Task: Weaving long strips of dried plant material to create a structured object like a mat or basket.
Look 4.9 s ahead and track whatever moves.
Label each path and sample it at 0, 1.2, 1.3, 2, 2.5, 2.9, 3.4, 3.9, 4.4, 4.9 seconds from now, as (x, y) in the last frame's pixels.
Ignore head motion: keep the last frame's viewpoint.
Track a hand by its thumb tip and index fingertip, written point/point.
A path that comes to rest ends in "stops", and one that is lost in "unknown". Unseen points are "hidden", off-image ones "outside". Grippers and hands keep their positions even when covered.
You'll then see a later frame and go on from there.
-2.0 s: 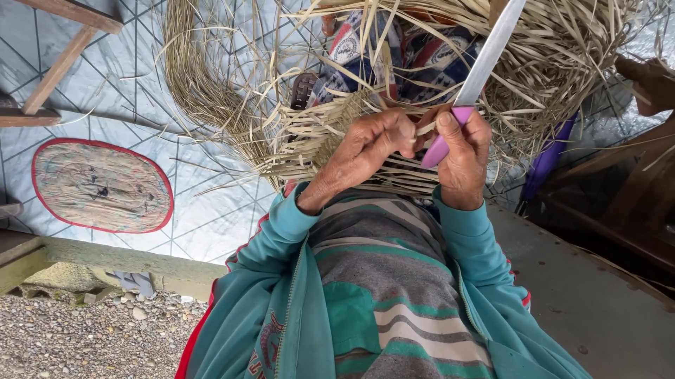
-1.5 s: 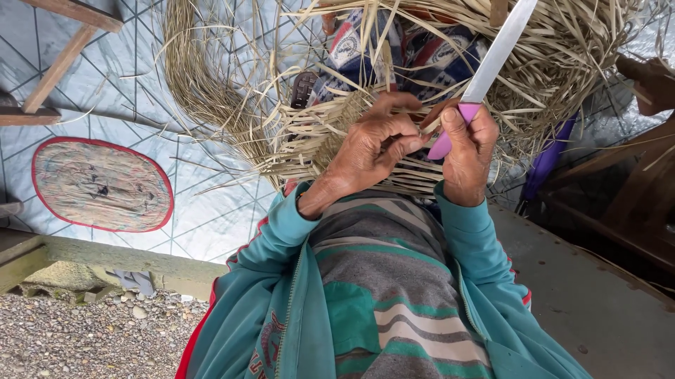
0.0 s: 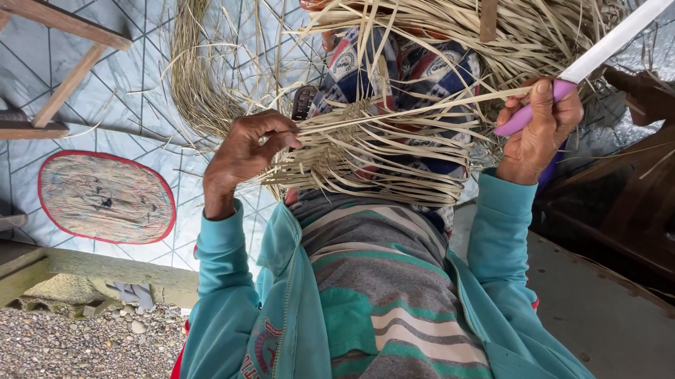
knife with purple handle: (585, 65) (497, 61) (492, 61) (522, 39) (539, 27) stops
single long dried leaf strip: (422, 108) (432, 99) (433, 104) (352, 106) (334, 130) (371, 137) (438, 103) (469, 92) (506, 93) (533, 80)
left hand: (295, 142)/(297, 141) (403, 108)/(409, 90) (414, 107)/(420, 100) (330, 115)/(333, 118) (323, 140)/(324, 135) (350, 135)/(353, 133) (332, 137)/(334, 137) (262, 109)/(264, 110) (214, 106)/(218, 108) (206, 118)/(203, 121)
right hand: (545, 86)/(545, 88) (466, 87)/(461, 99) (461, 88)/(455, 102) unknown

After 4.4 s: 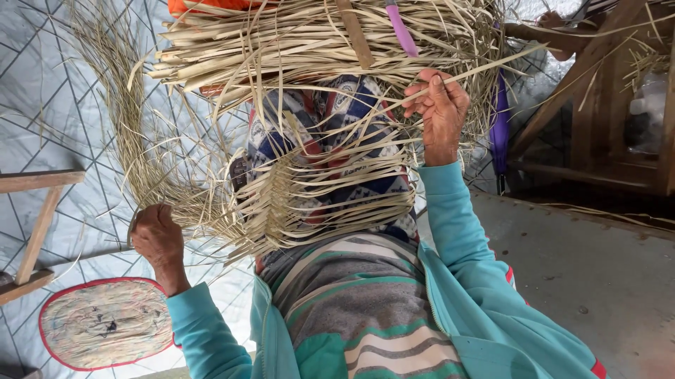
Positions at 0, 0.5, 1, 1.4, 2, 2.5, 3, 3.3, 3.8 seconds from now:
partly woven mat of dried strips: (290, 195) (290, 195) (290, 195) (277, 203) stops
single long dried leaf strip: (395, 106) (407, 91) (421, 72) (300, 125) (306, 131) (292, 139) (284, 130) (274, 149) (273, 165)
left hand: (162, 209)/(167, 209) (164, 218)/(163, 221) (241, 170)/(239, 168) (266, 160)/(268, 164) (268, 163)/(271, 171) (269, 163)/(270, 171) (267, 167)/(273, 170) (270, 168)/(274, 167) (281, 178)/(272, 170)
right hand: (437, 79)/(423, 73) (449, 104)/(437, 82) (417, 98)/(412, 85) (320, 140)/(314, 139) (290, 151)/(291, 147) (298, 143)/(303, 139) (300, 134)/(306, 141) (290, 146)/(293, 149) (290, 158)/(292, 154)

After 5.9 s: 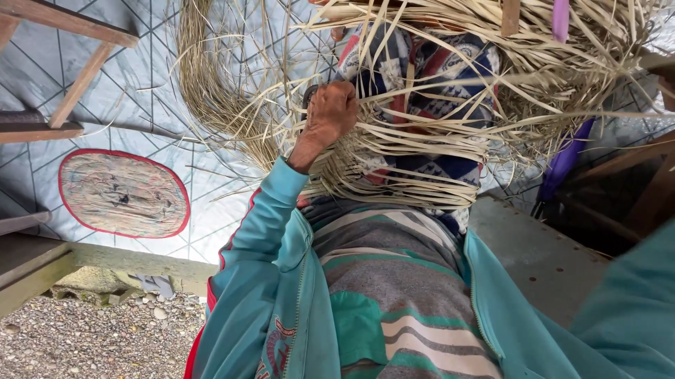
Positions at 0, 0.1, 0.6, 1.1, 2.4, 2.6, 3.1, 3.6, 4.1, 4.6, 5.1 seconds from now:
single long dried leaf strip: (475, 81) (495, 112) (424, 110) hidden hidden hidden hidden hidden hidden hidden hidden
left hand: (353, 99)/(345, 105) (353, 98)/(345, 104) (354, 103)/(354, 107) (355, 103)/(354, 112) (364, 99)/(359, 106) (364, 103)/(362, 109) (361, 108)/(362, 109) (367, 100)/(365, 102) (370, 115)/(365, 112) (365, 105)/(362, 107) (362, 99)/(362, 109)

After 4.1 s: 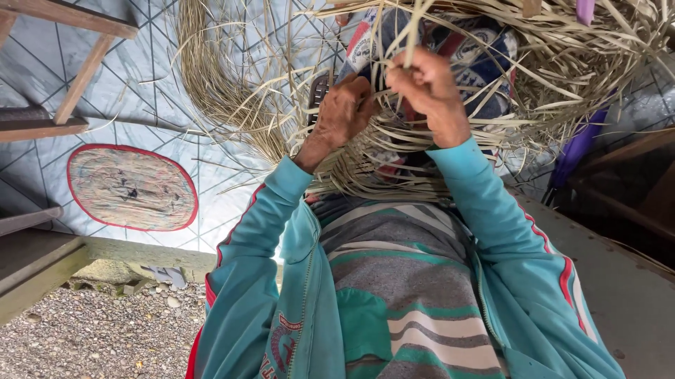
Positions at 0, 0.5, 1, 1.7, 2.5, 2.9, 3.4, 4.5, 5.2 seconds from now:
left hand: (371, 106)/(366, 102) (367, 95)/(363, 98) (363, 90)/(364, 99) (369, 89)/(371, 92) (383, 93)/(379, 96) (382, 90)/(380, 97) (387, 102)/(383, 102) (380, 88)/(379, 102) (389, 88)/(378, 105)
right hand: (386, 76)/(388, 72) (379, 87)/(384, 82) (380, 108)/(380, 97) (386, 117)/(392, 106) (400, 105)/(400, 116) (392, 112)/(394, 118) (395, 88)/(400, 103) (388, 111)/(391, 108) (400, 109)/(400, 122)

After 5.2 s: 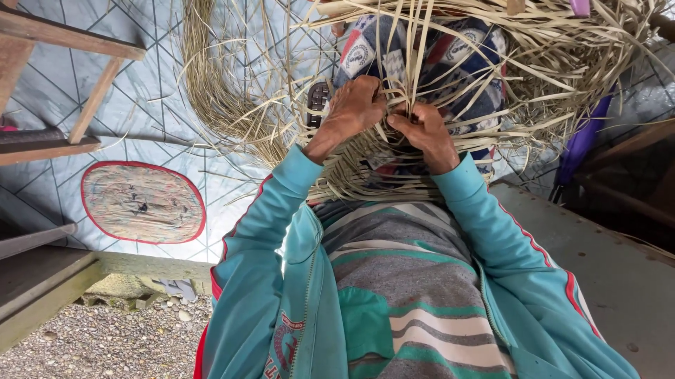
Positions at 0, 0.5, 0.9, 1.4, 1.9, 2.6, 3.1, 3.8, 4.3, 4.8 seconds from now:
knife with purple handle: (580, 7) (580, 7) (580, 7) (580, 7) (580, 7) (580, 7) (580, 7) (580, 7) (580, 7) outside
partly woven mat of dried strips: (367, 149) (370, 150) (373, 156) (372, 150) (371, 148) (374, 151) (377, 152) (383, 153) (392, 161) (389, 160)
left hand: (382, 92)/(371, 108) (382, 93)/(380, 107) (384, 103)/(386, 103) (389, 106)/(395, 100) (395, 93)/(389, 108) (382, 104)/(383, 101) (395, 104)/(396, 100) (384, 104)/(385, 103) (387, 103)/(392, 106) (388, 114)/(392, 106)
right hand: (393, 111)/(395, 124) (396, 111)/(396, 108) (409, 91)/(411, 80) (399, 94)/(401, 88) (399, 109)/(404, 100) (421, 99)/(432, 94) (403, 83)/(405, 77) (488, 79)/(480, 65) (434, 70)/(409, 60) (569, 16)/outside

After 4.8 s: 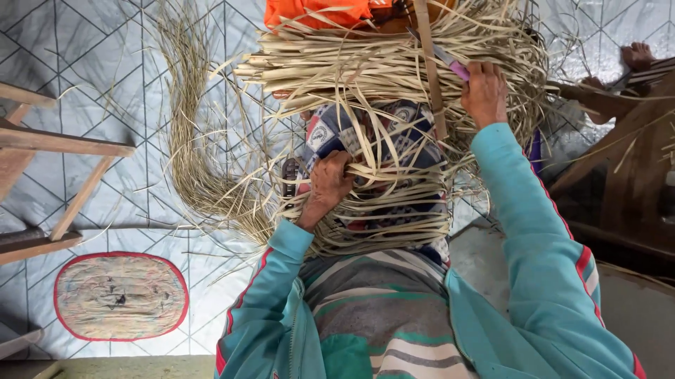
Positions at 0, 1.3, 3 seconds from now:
left hand: (347, 173)/(348, 166) (355, 167)/(352, 161) (359, 162)/(355, 162)

